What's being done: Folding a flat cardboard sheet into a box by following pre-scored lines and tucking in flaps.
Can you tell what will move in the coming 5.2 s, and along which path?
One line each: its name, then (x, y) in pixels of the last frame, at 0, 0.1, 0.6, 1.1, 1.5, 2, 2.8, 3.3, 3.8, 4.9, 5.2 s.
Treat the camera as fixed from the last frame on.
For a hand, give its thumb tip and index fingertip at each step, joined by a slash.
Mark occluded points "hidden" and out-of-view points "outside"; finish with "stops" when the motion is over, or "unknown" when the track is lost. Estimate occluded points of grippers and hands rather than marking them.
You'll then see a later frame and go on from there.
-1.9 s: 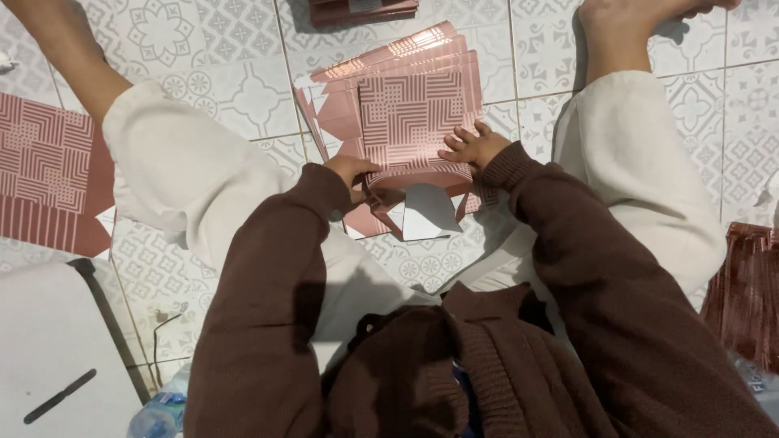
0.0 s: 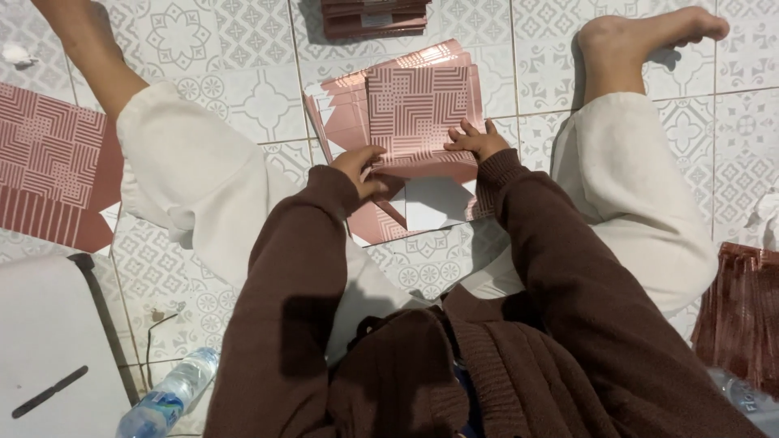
pink patterned cardboard box blank: (420, 144) (423, 140) (419, 134) (416, 134) (418, 127) (412, 125) (410, 123) stops
left hand: (377, 182)/(386, 154) (380, 193)/(382, 156) (377, 181)/(389, 163) (372, 175)/(386, 162) (387, 184)/(391, 140) (443, 229)/(444, 204) (436, 236)/(435, 186) (431, 238)/(433, 189) (436, 242)/(436, 188) (456, 165)/(446, 135) (454, 167)/(445, 136)
right hand: (453, 142)/(479, 125) (451, 139)/(453, 127) (454, 160)/(435, 145) (461, 154)/(454, 136) (452, 183)/(464, 162) (453, 169)/(463, 166) (455, 169)/(458, 157) (457, 167)/(462, 156) (458, 173)/(463, 158) (453, 163)/(460, 153) (449, 162)/(460, 152)

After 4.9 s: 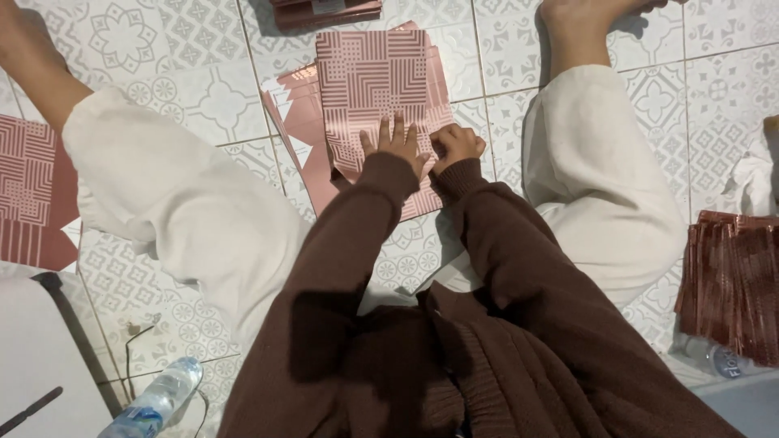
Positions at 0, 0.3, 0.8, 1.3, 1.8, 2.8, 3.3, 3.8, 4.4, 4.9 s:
left hand: (425, 154)/(413, 124) (422, 156)/(412, 125) (411, 176)/(413, 162) (407, 184)/(410, 170) (396, 194)/(408, 167) (417, 160)/(406, 126) (419, 162)/(405, 127) (416, 162)/(406, 127) (413, 175)/(408, 144) (422, 229)/(401, 186)
right hand: (425, 152)/(431, 141) (421, 151)/(431, 140) (421, 140)/(426, 131) (412, 172)/(406, 159) (423, 156)/(424, 134) (419, 150)/(426, 141) (418, 146)/(428, 144) (423, 150)/(426, 146) (417, 153)/(413, 140) (412, 159)/(412, 135)

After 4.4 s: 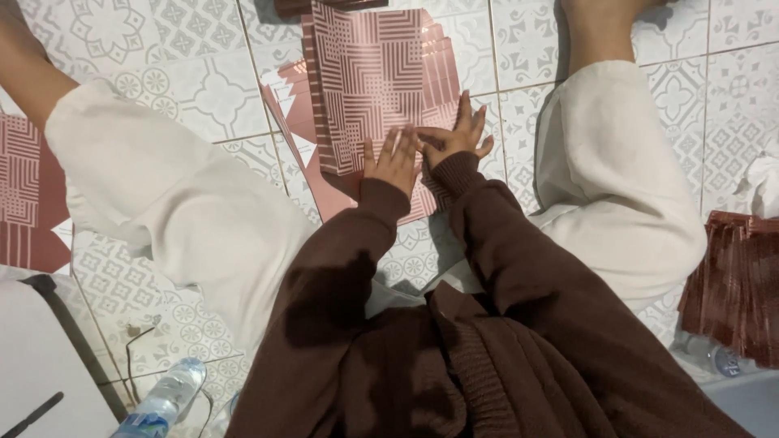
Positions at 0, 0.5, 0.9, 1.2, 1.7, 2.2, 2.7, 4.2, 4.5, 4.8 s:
pink patterned cardboard box blank: (368, 103) (374, 104) (371, 101) (378, 100) (382, 99) (379, 102) (381, 101) (398, 103) stops
left hand: (415, 166)/(411, 132) (423, 221)/(403, 177) (356, 195)/(359, 195) (347, 169)/(344, 144) (343, 166)/(344, 145) (348, 168)/(340, 139) (347, 174)/(338, 138) (366, 171)/(368, 165) (368, 166)/(367, 171) (367, 170)/(365, 164)
right hand: (421, 143)/(417, 129) (415, 149)/(416, 124) (415, 144)/(417, 118) (425, 143)/(421, 120) (430, 143)/(428, 117) (432, 140)/(428, 114) (433, 140)/(429, 113) (382, 183)/(368, 144) (386, 182)/(372, 141) (389, 182)/(371, 144)

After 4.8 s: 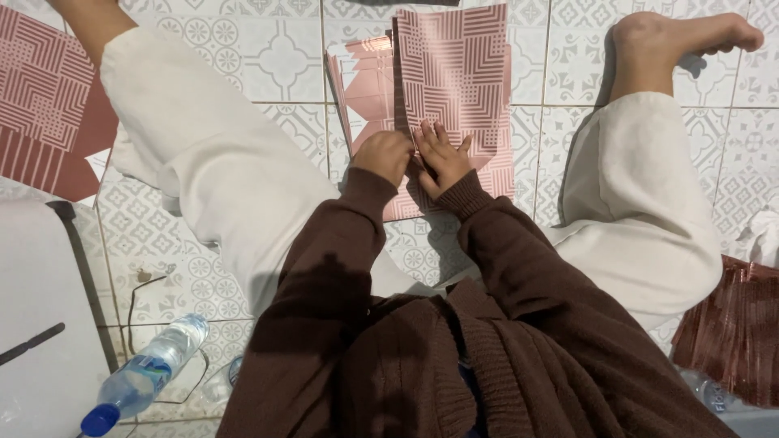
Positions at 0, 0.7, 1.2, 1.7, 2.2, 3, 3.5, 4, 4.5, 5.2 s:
left hand: (407, 153)/(407, 148) (403, 145)/(391, 121) (402, 148)/(393, 125) (404, 146)/(393, 121) (408, 151)/(392, 119) (392, 146)/(354, 95) (395, 147)/(388, 140) (394, 146)/(386, 127) (398, 148)/(390, 126) (382, 146)/(339, 121)
right hand: (421, 171)/(414, 130) (421, 174)/(410, 136) (411, 170)/(407, 140) (412, 168)/(410, 139) (412, 165)/(409, 137) (408, 175)/(396, 151) (405, 169)/(405, 146) (417, 162)/(407, 141) (409, 167)/(401, 146) (401, 148)/(387, 124)

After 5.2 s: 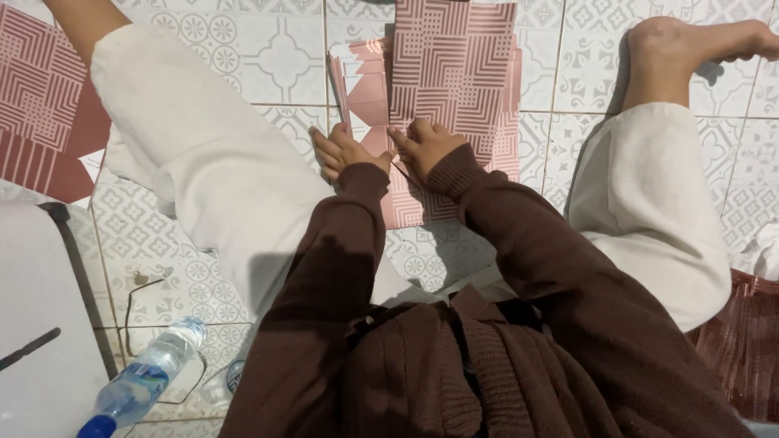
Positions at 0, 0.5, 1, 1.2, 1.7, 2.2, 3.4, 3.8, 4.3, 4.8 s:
left hand: (387, 151)/(343, 126) (395, 160)/(376, 132) (403, 172)/(398, 144) (399, 168)/(398, 156) (402, 170)/(397, 137) (416, 170)/(398, 127) (425, 177)/(399, 122) (433, 167)/(412, 113) (433, 176)/(412, 119) (416, 190)/(408, 149)
right hand: (406, 154)/(392, 130) (396, 138)/(394, 111) (390, 122)/(392, 86) (377, 90)/(389, 56) (396, 76)/(391, 46) (411, 153)/(412, 123) (453, 163)/(471, 118) (442, 154)/(448, 120) (452, 116)/(478, 75) (367, 121)/(381, 66)

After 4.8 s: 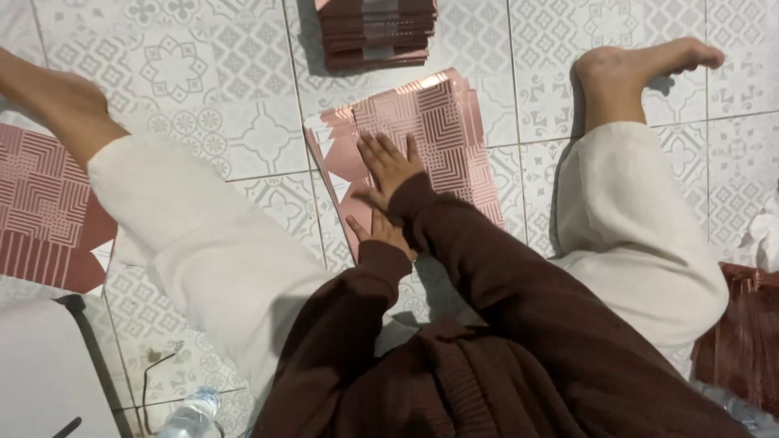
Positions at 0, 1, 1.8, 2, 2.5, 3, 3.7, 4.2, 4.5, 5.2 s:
left hand: (409, 249)/(395, 211) (420, 245)/(394, 198) (388, 223)/(391, 212) (391, 209)/(387, 197) (394, 201)/(381, 188) (386, 197)/(381, 178) (392, 188)/(384, 172) (413, 206)/(408, 195) (427, 229)/(402, 187) (382, 191)/(373, 174)
right hand: (351, 196)/(358, 144) (434, 223)/(425, 186) (465, 222)/(453, 205) (458, 198)/(461, 177) (456, 188)/(468, 171) (457, 187)/(463, 168) (456, 184)/(458, 169) (454, 175)/(453, 174) (452, 193)/(447, 173) (420, 206)/(417, 185)

